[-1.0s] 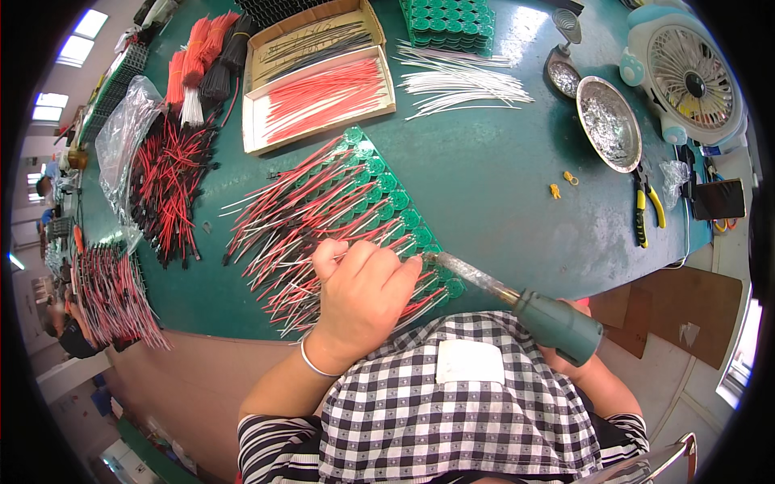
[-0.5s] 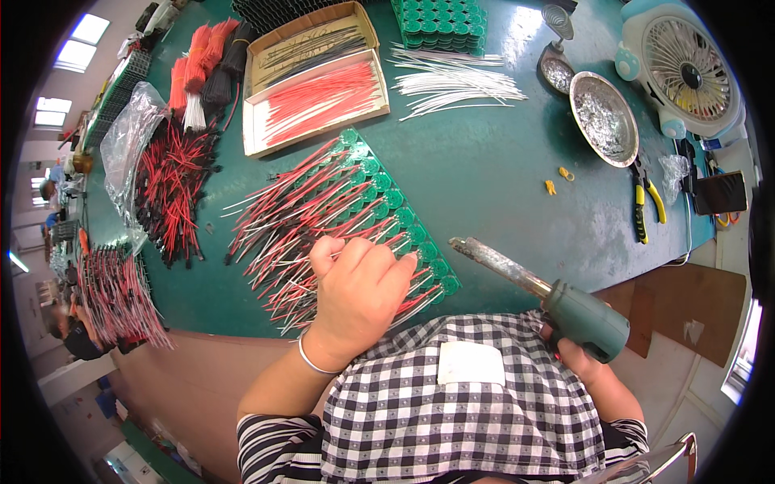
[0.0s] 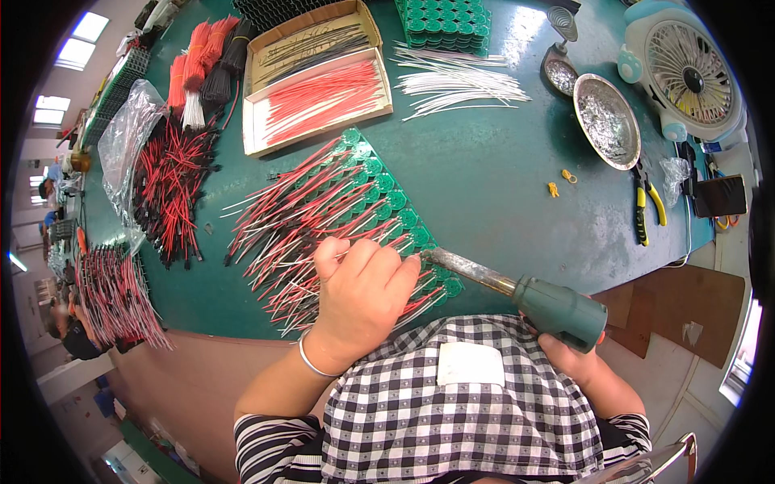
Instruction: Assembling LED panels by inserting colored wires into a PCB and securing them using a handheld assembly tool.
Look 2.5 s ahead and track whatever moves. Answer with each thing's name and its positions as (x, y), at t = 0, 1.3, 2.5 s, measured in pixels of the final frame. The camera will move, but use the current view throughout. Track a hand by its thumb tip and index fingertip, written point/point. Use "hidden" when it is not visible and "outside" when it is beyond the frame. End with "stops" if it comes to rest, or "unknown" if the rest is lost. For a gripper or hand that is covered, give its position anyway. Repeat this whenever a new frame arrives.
green soldering gun: (551, 310) (571, 318) (667, 256)
right hand: (536, 343)/(528, 314) (548, 343)/(545, 319) (647, 289)/(647, 241)

